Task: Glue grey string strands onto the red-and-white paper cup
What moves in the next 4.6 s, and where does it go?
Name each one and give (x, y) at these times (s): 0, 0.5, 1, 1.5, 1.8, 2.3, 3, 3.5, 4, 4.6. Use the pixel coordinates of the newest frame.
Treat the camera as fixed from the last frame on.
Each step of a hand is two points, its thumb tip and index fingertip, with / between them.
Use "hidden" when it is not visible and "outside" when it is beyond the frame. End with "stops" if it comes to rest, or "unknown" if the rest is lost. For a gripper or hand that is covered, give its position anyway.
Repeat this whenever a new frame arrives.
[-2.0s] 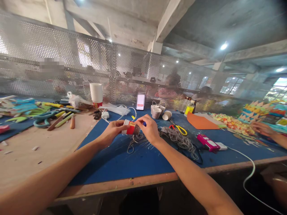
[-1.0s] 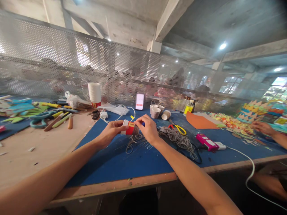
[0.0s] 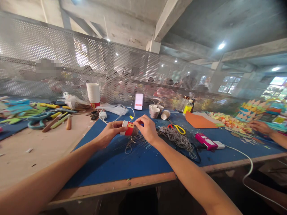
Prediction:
red-and-white paper cup: (129, 129) (129, 129) (129, 130) (129, 129) (129, 129) (129, 130) (129, 130) (130, 130) (129, 125) (127, 122)
left hand: (130, 128)/(132, 126) (130, 128)/(132, 126) (130, 128)/(132, 127) (130, 128)/(132, 126) (130, 128)/(133, 126) (130, 128)/(132, 126) (130, 129)/(133, 126) (130, 129)/(132, 127) (128, 124)/(130, 123) (126, 122)/(126, 122)
right hand: (134, 122)/(135, 124) (134, 122)/(135, 125) (134, 122)/(135, 125) (134, 123)/(135, 126) (134, 123)/(135, 125) (135, 122)/(135, 125) (135, 123)/(136, 126) (136, 120)/(135, 125) (136, 118)/(134, 122) (134, 124)/(135, 119)

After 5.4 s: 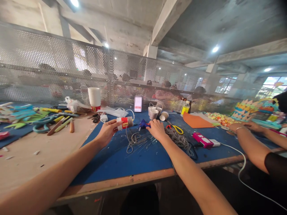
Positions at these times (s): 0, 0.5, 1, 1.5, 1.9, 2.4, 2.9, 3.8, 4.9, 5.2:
blue hot glue gun: (144, 125) (144, 125) (144, 118) (139, 122) stops
right hand: (147, 127)/(150, 125) (148, 124)/(148, 122) (140, 120)/(142, 119) (134, 126)/(136, 126) (134, 128)/(138, 129) (133, 129)/(138, 130) (133, 129)/(138, 130) (134, 128)/(139, 129) stops

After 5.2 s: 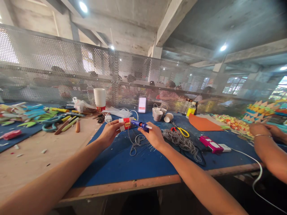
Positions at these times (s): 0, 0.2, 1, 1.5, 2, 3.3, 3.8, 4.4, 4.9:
red-and-white paper cup: (126, 124) (127, 123) (127, 124) (126, 123) (125, 123) (130, 123) (132, 127) (134, 131) (135, 132)
blue hot glue gun: (143, 125) (143, 125) (143, 125) (142, 125) (148, 121) (149, 127) stops
left hand: (127, 122)/(126, 121) (127, 122)/(127, 122) (127, 122)/(127, 122) (126, 122)/(125, 122) (124, 122)/(123, 121) (129, 123)/(128, 121) (132, 126)/(133, 125) (135, 130)/(136, 129) (135, 131)/(136, 130)
right hand: (139, 129)/(143, 130) (139, 129)/(144, 129) (139, 128)/(144, 130) (139, 129)/(143, 130) (147, 125)/(150, 121) (132, 135)/(132, 135) (140, 124)/(140, 127) stops

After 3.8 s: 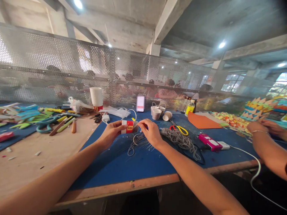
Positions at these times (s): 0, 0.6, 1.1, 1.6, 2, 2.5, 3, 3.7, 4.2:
red-and-white paper cup: (129, 127) (132, 131) (132, 131) stops
left hand: (130, 126)/(130, 125) (133, 129)/(133, 128) (133, 130)/(133, 129) (133, 130)/(133, 130) (133, 131)/(134, 130) (133, 131)/(135, 129) stops

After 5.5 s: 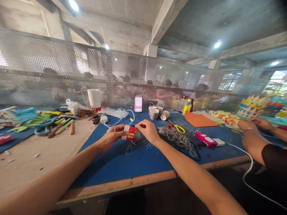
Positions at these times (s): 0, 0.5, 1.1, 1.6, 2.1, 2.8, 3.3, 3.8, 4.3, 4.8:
red-and-white paper cup: (131, 133) (131, 128) (128, 127) (126, 129) (126, 127) (123, 122) stops
blue hot glue gun: (141, 125) (141, 125) (141, 125) (141, 125) (141, 125) (140, 118) (137, 121) stops
left hand: (130, 132)/(132, 131) (129, 128)/(131, 127) (124, 123)/(127, 125) (124, 124)/(128, 124) (124, 124)/(124, 125) (121, 122)/(123, 121) stops
right hand: (136, 126)/(136, 128) (141, 119)/(137, 123) (133, 129)/(134, 122) (138, 122)/(137, 120) (147, 128)/(147, 126) (138, 122)/(139, 121) (135, 126)/(137, 124) stops

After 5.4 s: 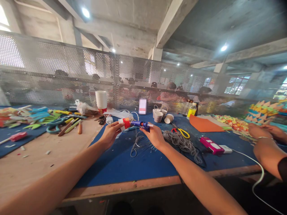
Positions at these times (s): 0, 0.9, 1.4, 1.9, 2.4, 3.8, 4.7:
red-and-white paper cup: (126, 124) (126, 123) (128, 124) (128, 124) (129, 124) (132, 127) (135, 133)
left hand: (126, 123)/(126, 123) (125, 123)/(126, 122) (127, 124)/(128, 123) (128, 124)/(130, 123) (129, 126)/(130, 124) (131, 126)/(132, 125) (135, 131)/(137, 130)

